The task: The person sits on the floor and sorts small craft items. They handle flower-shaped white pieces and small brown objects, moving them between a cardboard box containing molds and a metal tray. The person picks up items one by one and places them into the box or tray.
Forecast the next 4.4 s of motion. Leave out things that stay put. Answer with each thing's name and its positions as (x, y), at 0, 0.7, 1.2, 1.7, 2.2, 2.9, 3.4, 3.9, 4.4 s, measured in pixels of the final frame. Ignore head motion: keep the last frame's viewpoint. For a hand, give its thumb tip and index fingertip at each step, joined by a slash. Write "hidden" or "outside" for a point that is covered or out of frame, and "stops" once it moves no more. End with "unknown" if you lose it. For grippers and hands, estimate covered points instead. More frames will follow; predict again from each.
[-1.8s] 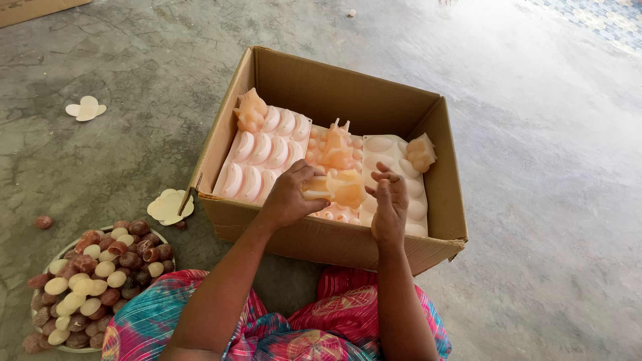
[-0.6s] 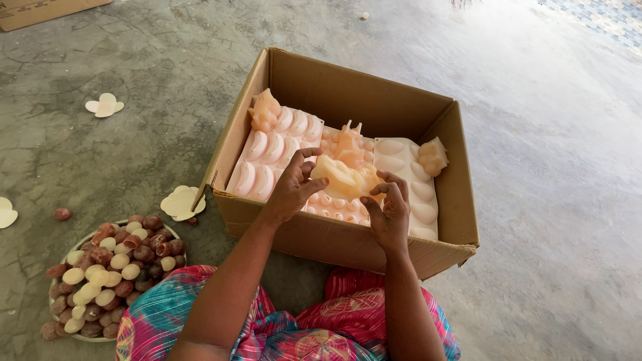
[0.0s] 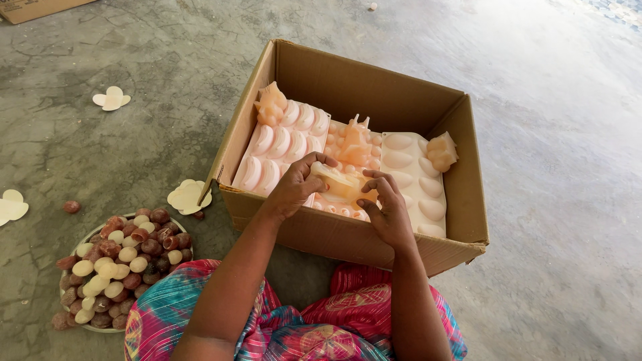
yellow-orange silicone mold: (341, 185) (341, 191) (338, 167) (440, 176) (371, 165) (351, 184) (344, 192) (347, 185) (349, 182)
left hand: (324, 186)/(333, 166) (325, 183)/(330, 162) (314, 169)/(307, 144) (331, 170)/(327, 146) (327, 175)/(322, 149) (330, 176)/(326, 152) (329, 177)/(326, 154) (348, 210)/(339, 208) (354, 205)/(340, 207)
right hand: (359, 201)/(367, 191) (348, 212)/(356, 182) (340, 194)/(356, 186) (425, 184)/(433, 173) (364, 189)/(388, 177) (345, 196)/(363, 180) (361, 203)/(358, 188) (351, 209)/(356, 204) (362, 199)/(363, 196)

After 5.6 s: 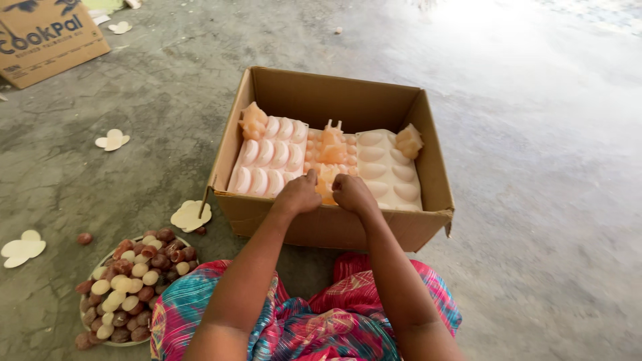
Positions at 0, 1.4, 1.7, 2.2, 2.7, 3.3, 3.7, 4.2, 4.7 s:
peach silicone mold with prongs: (253, 121) (253, 121) (253, 121) (253, 121) (259, 123) (266, 105) (340, 210) (336, 236) (308, 233)
left hand: (314, 194)/(312, 181) (324, 194)/(320, 188) (319, 194)/(312, 193) (282, 184)/(278, 186) (282, 189)/(276, 185) (281, 192)/(276, 188) (269, 218)/(267, 209) (317, 246)/(306, 233) (304, 234)/(294, 222)
right hand: (337, 191)/(336, 187) (338, 182)/(343, 176) (330, 189)/(335, 179) (298, 167)/(298, 151) (256, 107)/(261, 98) (295, 91)/(296, 93) (357, 204)/(349, 198) (350, 216)/(342, 214) (325, 219)/(324, 215)

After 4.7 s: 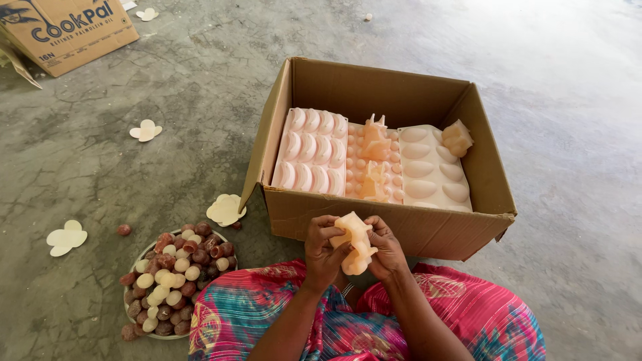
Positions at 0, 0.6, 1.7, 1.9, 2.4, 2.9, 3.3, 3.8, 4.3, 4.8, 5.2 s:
peach silicone mold with prongs: (355, 243) (350, 247) (344, 247) (344, 247) (341, 249) (339, 250) (339, 250) (340, 250) (340, 251) (339, 249) (327, 239)
left hand: (353, 244)/(343, 232) (352, 242)/(347, 236) (346, 240)/(343, 233) (345, 240)/(343, 234) (345, 242)/(341, 236) (340, 239)/(339, 236) (339, 239)/(338, 237) (342, 245)/(339, 236) (343, 242)/(340, 238) (339, 238)/(337, 236) (323, 228)/(321, 226)
right hand: (368, 227)/(367, 222) (356, 242)/(351, 237) (356, 249)/(347, 249) (356, 249)/(348, 250) (355, 250)/(346, 247) (353, 249)/(345, 248) (354, 251)/(345, 249) (358, 249)/(349, 249) (356, 250)/(347, 248) (355, 248)/(348, 247) (378, 236)/(372, 218)

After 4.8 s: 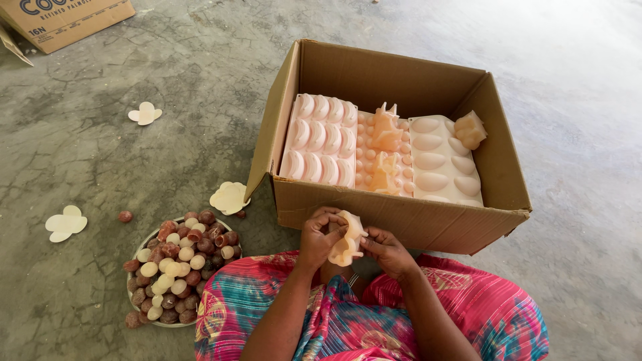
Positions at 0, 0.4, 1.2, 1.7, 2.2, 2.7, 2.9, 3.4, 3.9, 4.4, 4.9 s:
peach silicone mold with prongs: (347, 239) (336, 228) (331, 226) (337, 230) (367, 152) (312, 108) (305, 108) stops
left hand: (347, 228)/(345, 225) (331, 217)/(329, 215) (330, 218)/(331, 212) (337, 222)/(337, 216) (351, 220)/(347, 197) (345, 205)/(340, 182) (342, 204)/(340, 183) (337, 207)/(335, 189) (345, 211)/(344, 188) (340, 220)/(340, 187) (330, 234)/(328, 204)
right hand: (363, 238)/(354, 236) (387, 226)/(382, 208) (396, 251)/(393, 213) (357, 230)/(356, 220) (387, 148)/(389, 144) (314, 90)/(318, 89) (310, 91)/(307, 89) (310, 119)/(295, 94) (370, 186)/(371, 176) (368, 186)/(371, 177) (365, 188)/(368, 178)

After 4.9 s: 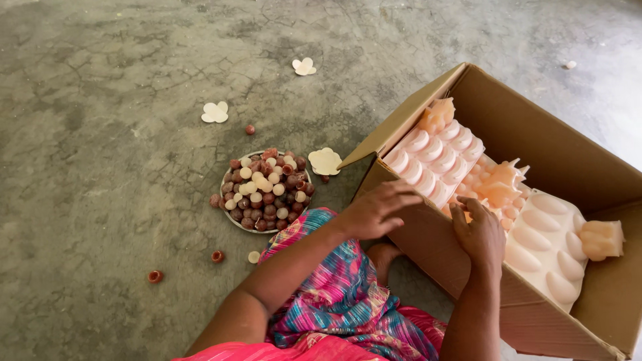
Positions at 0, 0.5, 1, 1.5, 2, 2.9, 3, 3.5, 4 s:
stack of white flower-shaped pieces: (324, 161) (324, 161) (324, 161) (329, 165) (330, 170) (334, 159) (336, 165) (334, 178) (301, 116)
left hand: (399, 222)/(414, 195) (322, 156)/(323, 152) (324, 150)/(320, 146) (330, 165)/(322, 145) (325, 165)/(321, 142) (337, 157)/(324, 149) (336, 164)/(325, 155) (330, 173)/(324, 166) (301, 125)/(290, 125)

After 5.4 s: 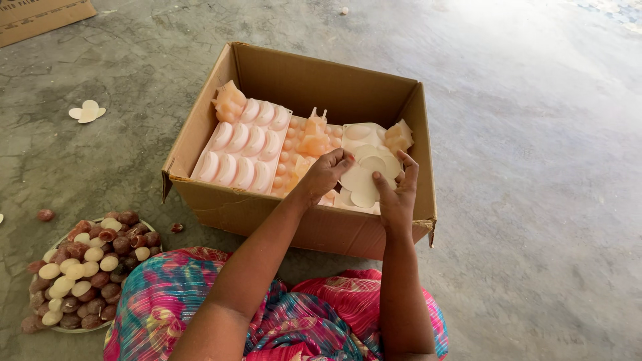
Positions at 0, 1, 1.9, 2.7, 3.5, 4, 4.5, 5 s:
stack of white flower-shaped pieces: (369, 173) (366, 166) (370, 168) (370, 157) (375, 161) (381, 164) stops
left hand: (351, 158)/(356, 164) (350, 157)/(343, 158) (353, 165)/(349, 166) (347, 152)/(341, 158) (353, 160)/(345, 163) (355, 165)/(347, 166) (359, 170)/(350, 169) (356, 165)/(346, 164)
right hand: (374, 174)/(397, 152) (386, 173)/(400, 171) (376, 170)/(392, 191) (369, 177)/(384, 166) (377, 174)/(407, 166) (386, 173)/(399, 171) (385, 173)/(402, 164) (389, 176)/(398, 166)

